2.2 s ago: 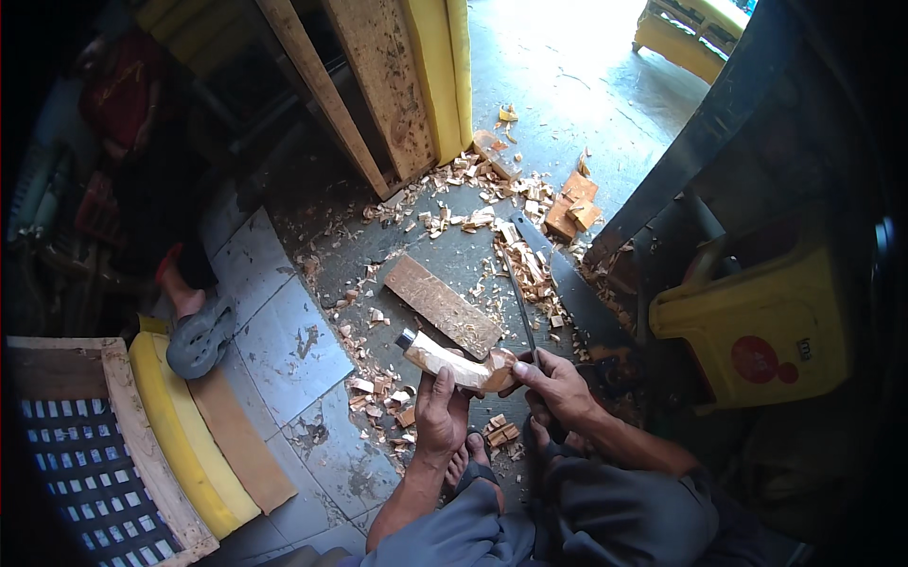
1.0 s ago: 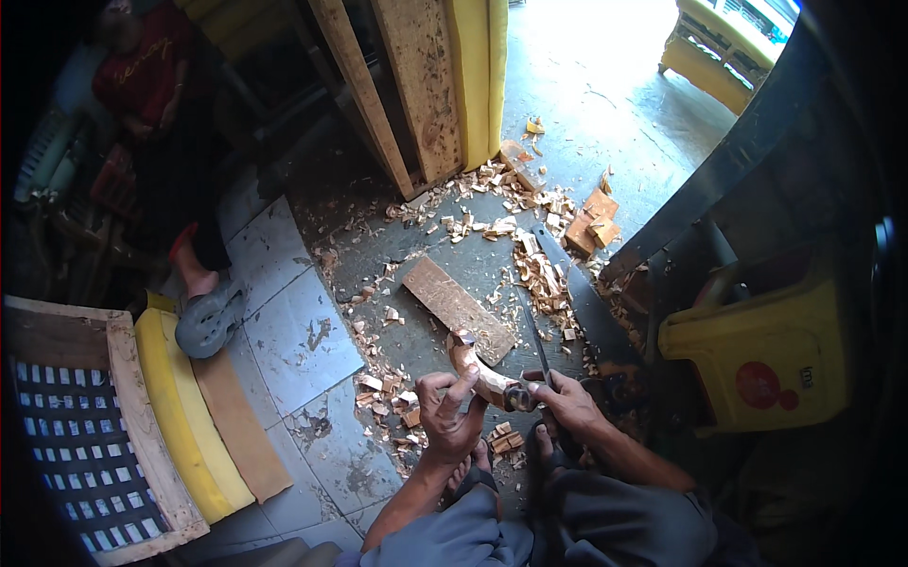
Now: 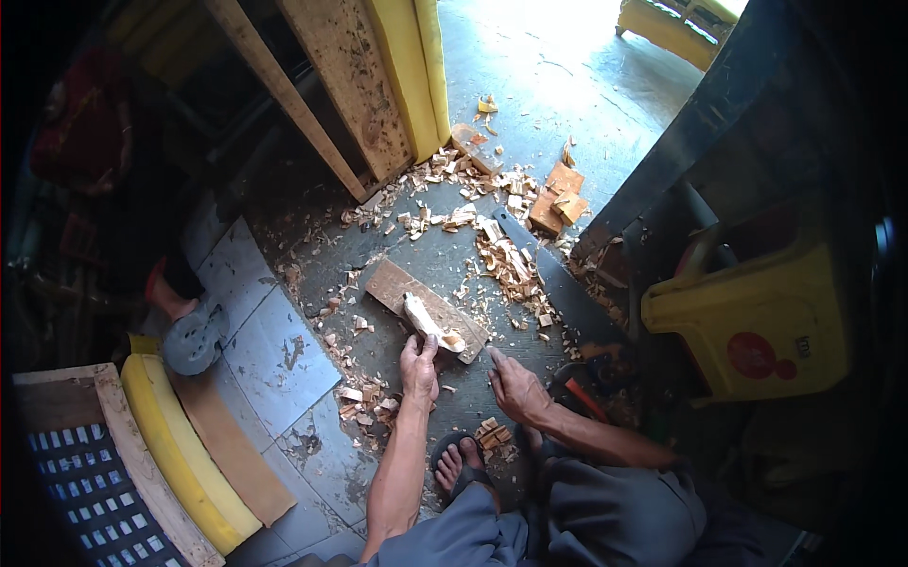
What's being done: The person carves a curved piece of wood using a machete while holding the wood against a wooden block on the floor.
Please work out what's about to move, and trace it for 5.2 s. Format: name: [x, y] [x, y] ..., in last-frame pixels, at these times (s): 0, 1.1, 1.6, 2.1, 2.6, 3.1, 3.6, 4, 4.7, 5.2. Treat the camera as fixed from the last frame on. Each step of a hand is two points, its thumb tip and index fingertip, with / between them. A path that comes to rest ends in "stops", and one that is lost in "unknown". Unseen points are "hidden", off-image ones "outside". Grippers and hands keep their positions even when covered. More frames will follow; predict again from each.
curved carved wooden handle: [430, 325] [435, 347] [419, 340] stops
machete with dark curved handle: [494, 357] [455, 356] [439, 350] [430, 346] [434, 342] [434, 344] [432, 343] [431, 340] [421, 344] [429, 340]
left hand: [433, 334]/[432, 326] [411, 345]/[440, 347] [382, 343]/[398, 343] stops
right hand: [491, 374]/[494, 346] [476, 386]/[472, 357] [458, 384]/[458, 355] [447, 375]/[452, 360] [451, 371]/[457, 358] [450, 377]/[455, 361] [448, 377]/[452, 363] [453, 369]/[458, 356] stops

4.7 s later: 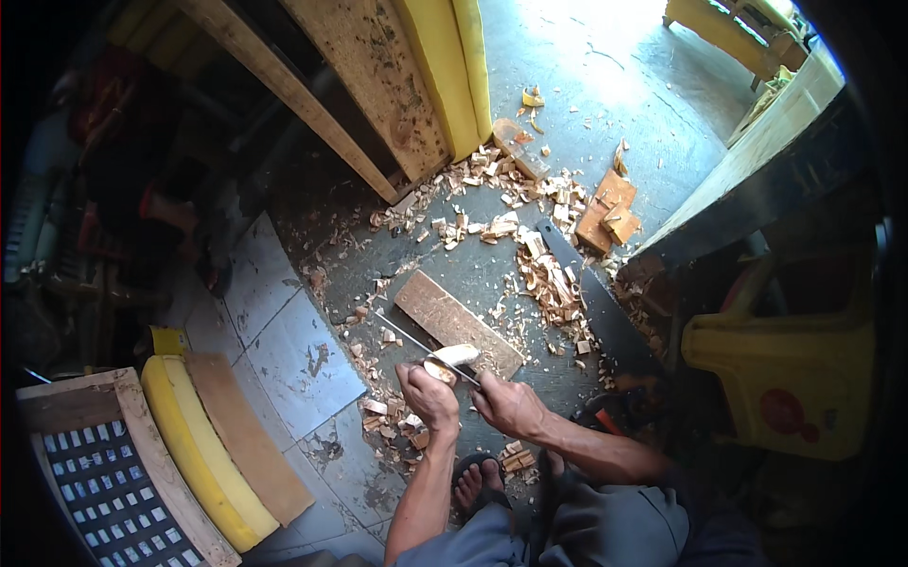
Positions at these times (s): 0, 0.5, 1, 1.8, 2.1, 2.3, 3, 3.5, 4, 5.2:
machete with dark curved handle: [451, 367] [460, 364] [454, 366] [464, 363] [469, 362] [468, 363] [462, 365] [455, 369] [465, 363] [480, 368]
left hand: [412, 369]/[424, 367] [411, 368]/[425, 365] [413, 371]/[425, 368] [425, 374]/[436, 372] [419, 376]/[431, 372] [418, 376]/[430, 371] [414, 373]/[426, 369] [413, 375]/[426, 369] [414, 375]/[425, 369] [428, 380]/[436, 374]
right hand: [475, 398]/[483, 384] [480, 397]/[486, 383] [474, 397]/[481, 384] [487, 394]/[495, 383] [485, 396]/[494, 385] [488, 394]/[496, 383] [480, 402]/[486, 387] [479, 402]/[485, 389] [483, 394]/[494, 385] [495, 394]/[508, 387]

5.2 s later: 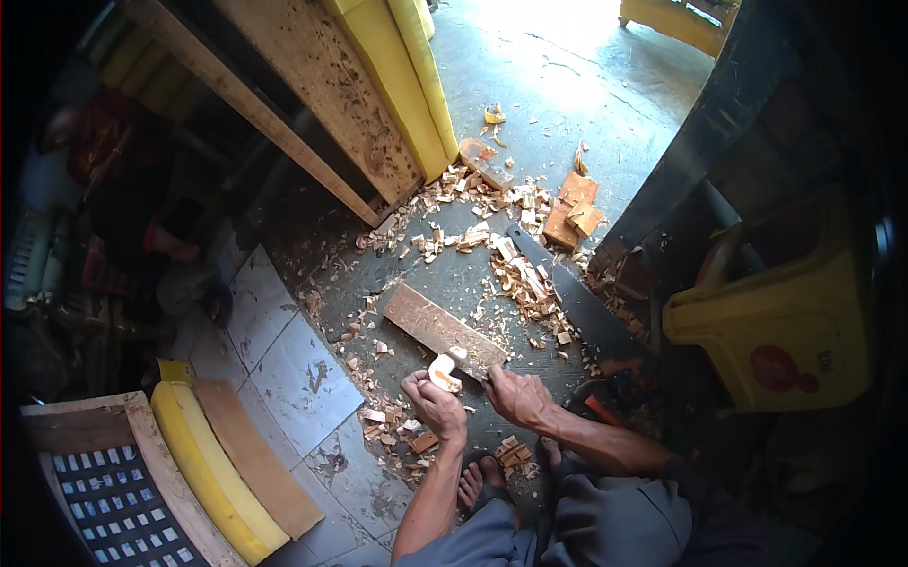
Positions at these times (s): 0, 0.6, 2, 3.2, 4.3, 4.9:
curved carved wooden handle: [445, 364] [450, 365] [450, 363] [450, 364] [521, 365] [516, 424]
machete with dark curved handle: [467, 367] [463, 368] [466, 367] [462, 365] [512, 326] [512, 326]
left hand: [418, 381]/[425, 376] [427, 382]/[430, 376] [426, 373]/[436, 361] [426, 376]/[437, 364] [525, 410]/[505, 391] [516, 430]/[505, 409]
right hand: [483, 391]/[496, 383] [490, 384]/[501, 376] [477, 383]/[490, 376] [478, 381]/[490, 375] [504, 361]/[505, 365] [509, 452]/[505, 441]

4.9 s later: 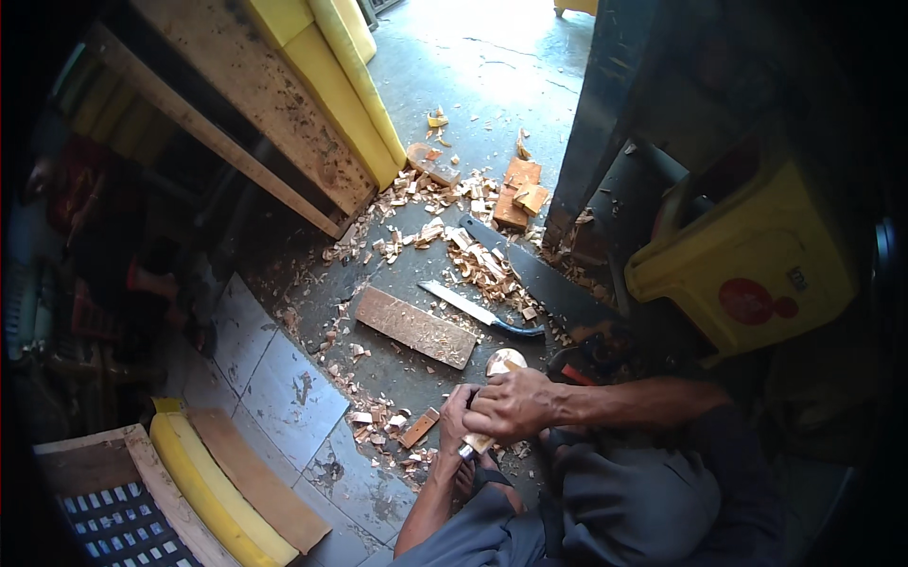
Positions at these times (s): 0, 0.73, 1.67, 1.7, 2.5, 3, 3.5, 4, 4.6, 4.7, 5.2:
curved carved wooden handle: [492, 401] [483, 377] [525, 365] [521, 366] [527, 370] [524, 372] [518, 363] [433, 348] [445, 350] stops
left hand: [496, 410]/[482, 391] [491, 394]/[485, 387] [531, 402]/[524, 388] [528, 400]/[522, 386] [516, 410]/[515, 383] [525, 413]/[519, 384] [531, 411]/[519, 377] [443, 376]/[440, 362] [454, 379]/[452, 368] stops
right hand: [487, 427]/[480, 415] [473, 401]/[483, 386] [502, 365]/[507, 366] [501, 367]/[511, 366] [525, 337]/[507, 359] [507, 357]/[509, 367] [539, 311]/[496, 333] [519, 411]/[526, 417] [637, 353]/[639, 350] [627, 366]/[630, 363] [619, 383]/[626, 371]

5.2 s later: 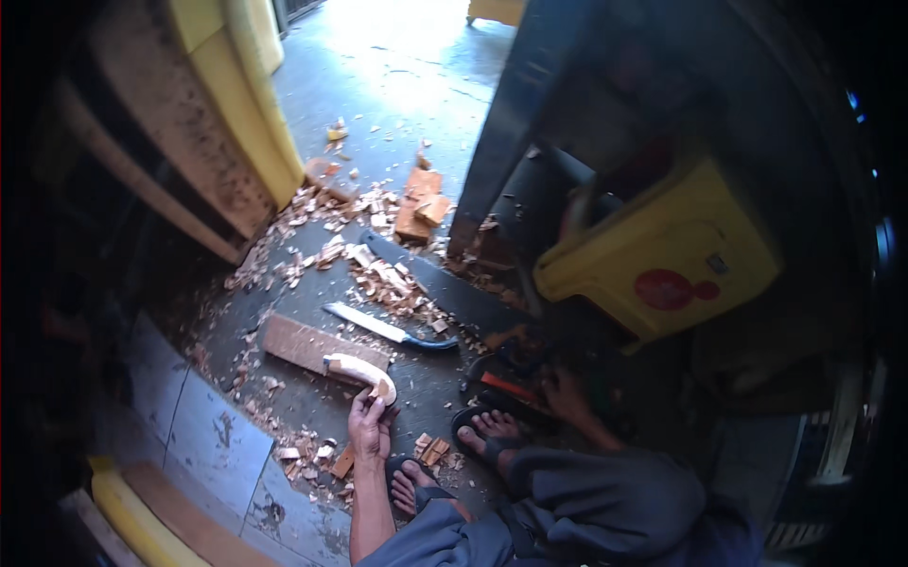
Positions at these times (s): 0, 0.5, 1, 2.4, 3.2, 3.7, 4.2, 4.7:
left hand: [381, 401]/[373, 386] [384, 403]/[376, 390] [393, 401]/[390, 395] [357, 384]/[329, 363] [361, 375]/[331, 355] [372, 377]/[347, 368] [366, 378]/[342, 370] [338, 373]/[318, 366]
right hand: [544, 384]/[549, 372] [547, 377]/[551, 366] [536, 403]/[539, 390] [494, 444]/[502, 453] stops

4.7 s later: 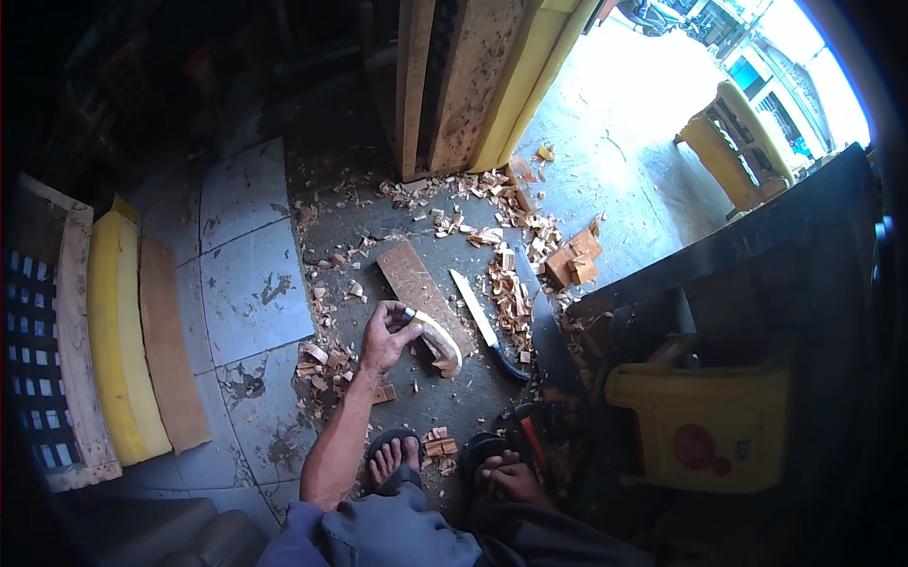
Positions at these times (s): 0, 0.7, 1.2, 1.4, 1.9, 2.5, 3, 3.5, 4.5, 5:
curved carved wooden handle: [437, 339] [417, 339] [415, 338] [414, 338] [422, 337] [437, 332] [451, 336] stops
machete with dark curved handle: [485, 327] [485, 327] [485, 327] [485, 327] [485, 327] [480, 318] [448, 331] stops
left hand: [421, 328]/[407, 310] [411, 304]/[407, 296] [409, 303]/[406, 295] [407, 303]/[405, 295] [414, 306]/[411, 293] [432, 345]/[423, 326] [446, 351]/[439, 337] stops
right hand: [489, 474]/[486, 483] [486, 469]/[485, 479] [487, 469]/[488, 480] [489, 471]/[486, 478] [491, 456]/[496, 458] [488, 359]/[499, 354] [464, 361]/[477, 353] [465, 360]/[478, 353] stops

